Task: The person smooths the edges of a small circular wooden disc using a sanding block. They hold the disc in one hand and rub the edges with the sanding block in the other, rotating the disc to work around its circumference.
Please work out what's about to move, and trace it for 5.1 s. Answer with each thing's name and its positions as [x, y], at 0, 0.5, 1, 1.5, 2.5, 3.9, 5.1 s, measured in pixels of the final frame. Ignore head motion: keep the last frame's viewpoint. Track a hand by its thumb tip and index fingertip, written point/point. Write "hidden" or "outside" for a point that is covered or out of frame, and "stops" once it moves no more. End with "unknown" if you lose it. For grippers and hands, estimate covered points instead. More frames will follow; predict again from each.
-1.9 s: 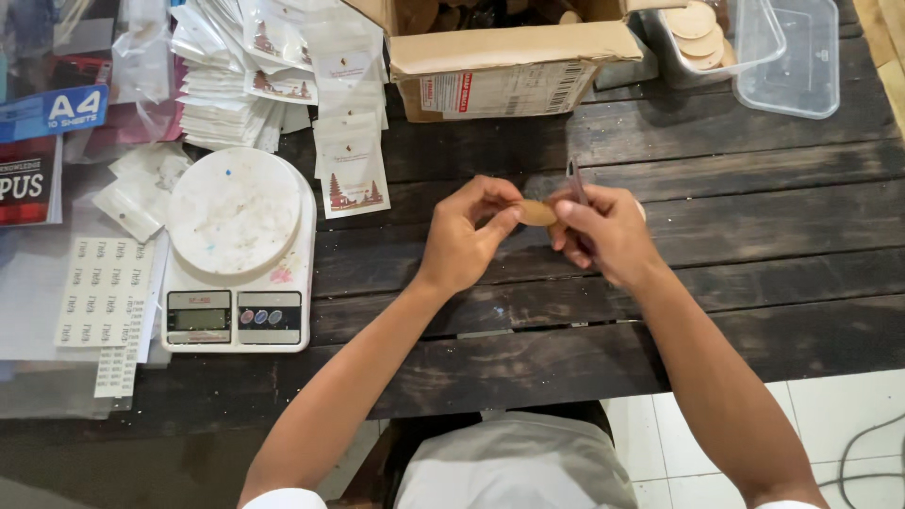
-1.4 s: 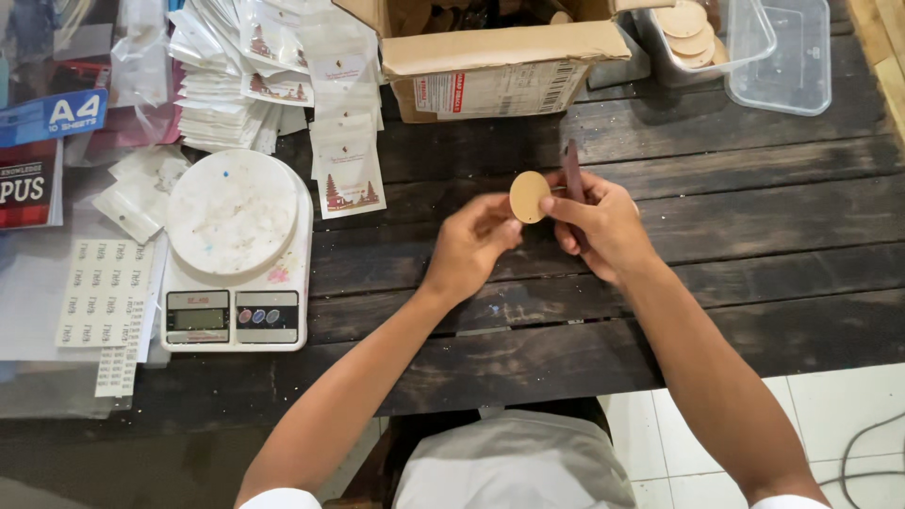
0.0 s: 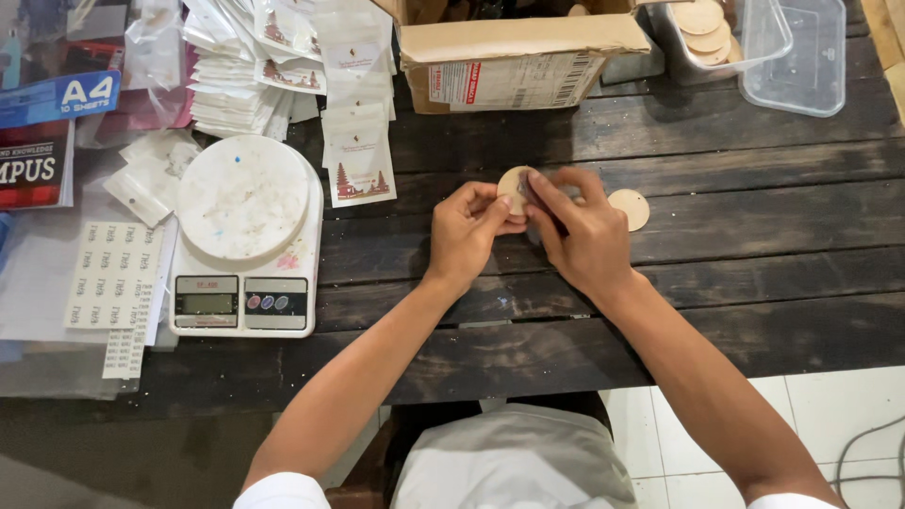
round wooden disc: [519, 189] [514, 189] [514, 193] [515, 190] [514, 191] [522, 204] [497, 216]
dark maroon sandpaper piece: [530, 188] [522, 197] [519, 212] [528, 198] [515, 212] [526, 203] hidden
left hand: [507, 199]/[508, 195] [497, 198]/[499, 196] [497, 200]/[501, 199] [500, 198]/[502, 196] [496, 201]/[501, 195] [505, 204]/[514, 204] [456, 180]/[506, 165]
right hand: [533, 205]/[530, 173] [531, 214]/[521, 202] [535, 219]/[524, 209] [544, 204]/[529, 189] [529, 222]/[515, 206] [534, 214]/[518, 199] [511, 231]/[498, 213]

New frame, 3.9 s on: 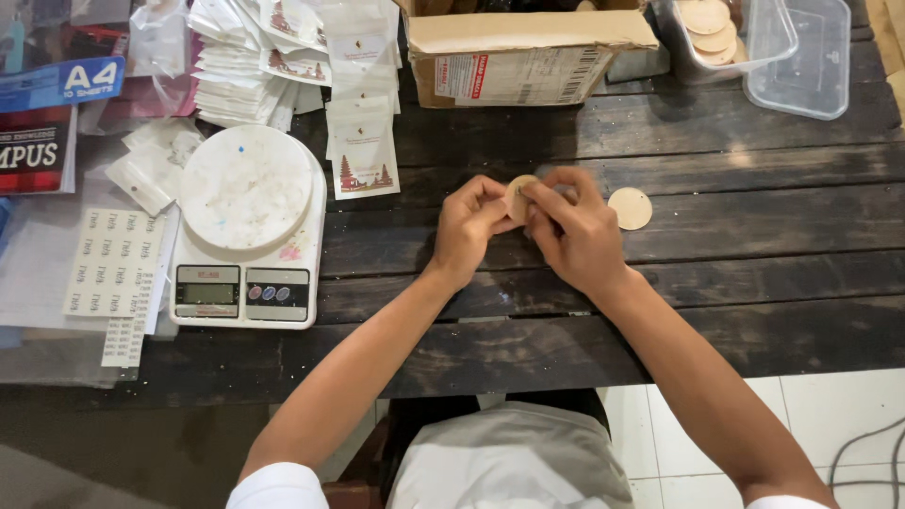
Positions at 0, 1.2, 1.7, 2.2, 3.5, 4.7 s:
round wooden disc: [523, 198] [498, 209] [488, 212] stops
left hand: [506, 198]/[515, 198] [458, 172]/[508, 159] [457, 171]/[516, 170] [459, 173]/[521, 180] [452, 166]/[522, 167] [442, 161]/[514, 156]
right hand: [535, 207]/[520, 193] [511, 225]/[499, 206] [502, 233]/[488, 215] [506, 219]/[493, 201] [506, 222]/[488, 204] [497, 241]/[494, 239]

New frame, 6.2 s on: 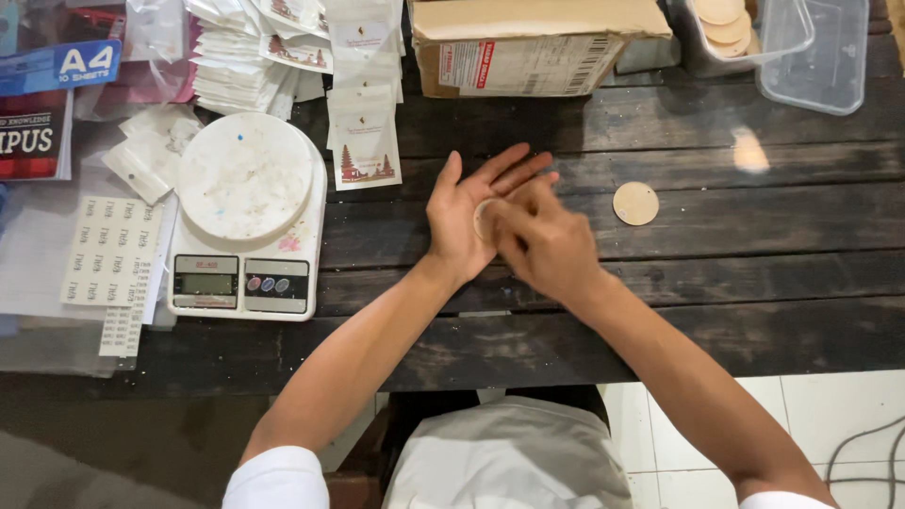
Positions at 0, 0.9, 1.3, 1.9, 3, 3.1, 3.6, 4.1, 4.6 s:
round wooden disc: [492, 221] [472, 215] [473, 214] [481, 221] [480, 222] [480, 220] [485, 213] [496, 222] [495, 220]
dark maroon sandpaper piece: hidden hidden hidden hidden [480, 235] [480, 238] [493, 210] hidden hidden
left hand: [450, 155]/[525, 150] [420, 151]/[486, 138] [424, 152]/[491, 142] [430, 152]/[505, 140] [429, 150]/[503, 138] [426, 149]/[500, 139] [450, 153]/[519, 157] [458, 162]/[529, 153] [451, 162]/[522, 147]
right hand: [494, 238]/[495, 234] [512, 233]/[494, 219] [497, 252]/[488, 242] [504, 222]/[489, 211] [491, 248]/[480, 232] [482, 262]/[478, 236] [492, 235]/[494, 209] [510, 233]/[494, 206] [502, 247]/[481, 220]

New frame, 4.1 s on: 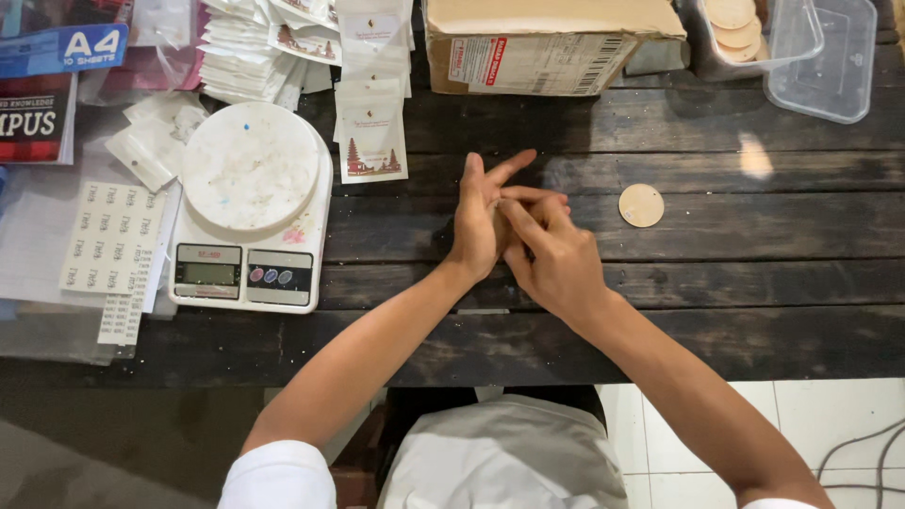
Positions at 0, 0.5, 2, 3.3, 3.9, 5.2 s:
round wooden disc: [501, 221] [500, 219] [481, 202] [484, 206] [494, 212] [498, 217]
left hand: [465, 160]/[535, 153] [457, 159]/[528, 147] [432, 143]/[505, 128] [482, 177]/[498, 135] [462, 154]/[511, 136] [461, 147]/[524, 138]
right hand: [515, 232]/[499, 204] [506, 246]/[486, 218] [500, 258]/[477, 237] [511, 239]/[493, 216] [518, 226]/[499, 203] [519, 219]/[499, 196]

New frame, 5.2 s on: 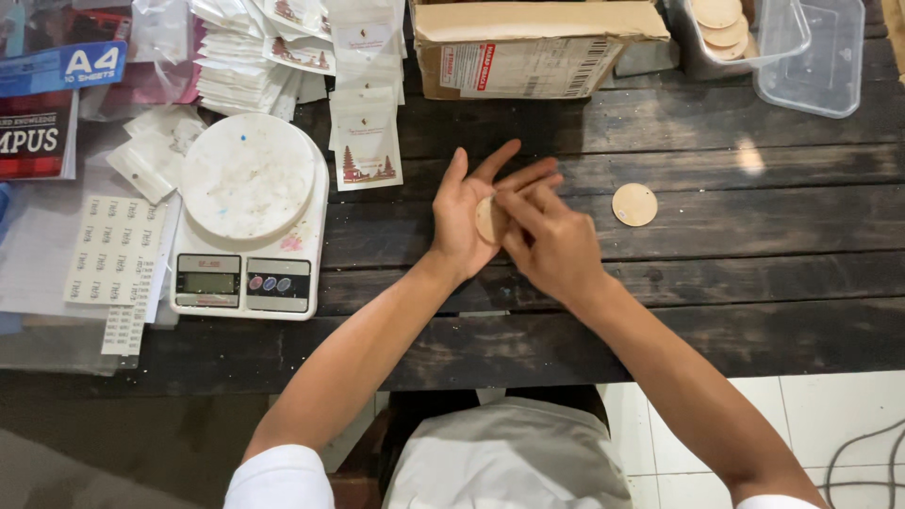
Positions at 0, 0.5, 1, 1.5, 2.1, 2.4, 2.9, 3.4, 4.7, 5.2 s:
round wooden disc: [493, 219] [485, 214] [478, 213] [478, 209] [478, 210] [476, 207] [481, 214] [489, 216] [483, 213] [483, 211]
dark maroon sandpaper piece: hidden hidden hidden hidden [481, 237] [483, 237] [491, 227] [499, 212] [497, 222] [501, 222]
left hand: [454, 151]/[518, 140] [441, 149]/[504, 136] [431, 144]/[493, 134] [439, 148]/[487, 141] [436, 148]/[494, 140] [429, 149]/[488, 140] [443, 151]/[500, 143] [441, 150]/[512, 141] [438, 146]/[502, 136] [439, 146]/[500, 140]
right hand: [514, 221]/[494, 199] [504, 245]/[478, 224] [497, 257]/[479, 237] [512, 241]/[490, 211] [498, 252]/[482, 225] [507, 252]/[480, 229] [512, 242]/[491, 216] [507, 237]/[491, 209] [512, 236]/[504, 226] [499, 246]/[501, 247]

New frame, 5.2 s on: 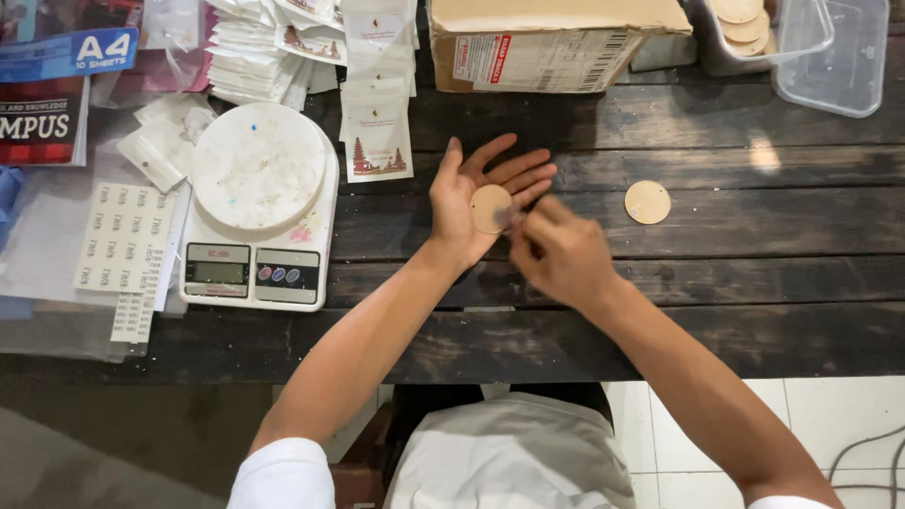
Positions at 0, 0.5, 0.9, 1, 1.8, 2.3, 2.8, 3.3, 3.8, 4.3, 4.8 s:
dark maroon sandpaper piece: [509, 219] [492, 227] [493, 217] [503, 203] [503, 228] [503, 228] [502, 220] [491, 236] [501, 218] [511, 208] [500, 210]
left hand: [448, 141]/[510, 137] [460, 141]/[532, 137] [462, 144]/[533, 140] [460, 143]/[533, 136] [439, 139]/[501, 129] [434, 138]/[495, 130] [440, 137]/[499, 131] [448, 140]/[508, 134] [451, 141]/[510, 131] [452, 142]/[508, 131] [447, 141]/[502, 130]
right hand: [506, 243]/[508, 244] [504, 237]/[512, 244] [500, 229]/[500, 228] [512, 215]/[511, 212] [504, 251]/[500, 242] [508, 243]/[508, 245] [508, 235]/[504, 235] [502, 249]/[505, 252] [506, 233]/[506, 232] [521, 219]/[513, 194] [509, 229]/[493, 216]

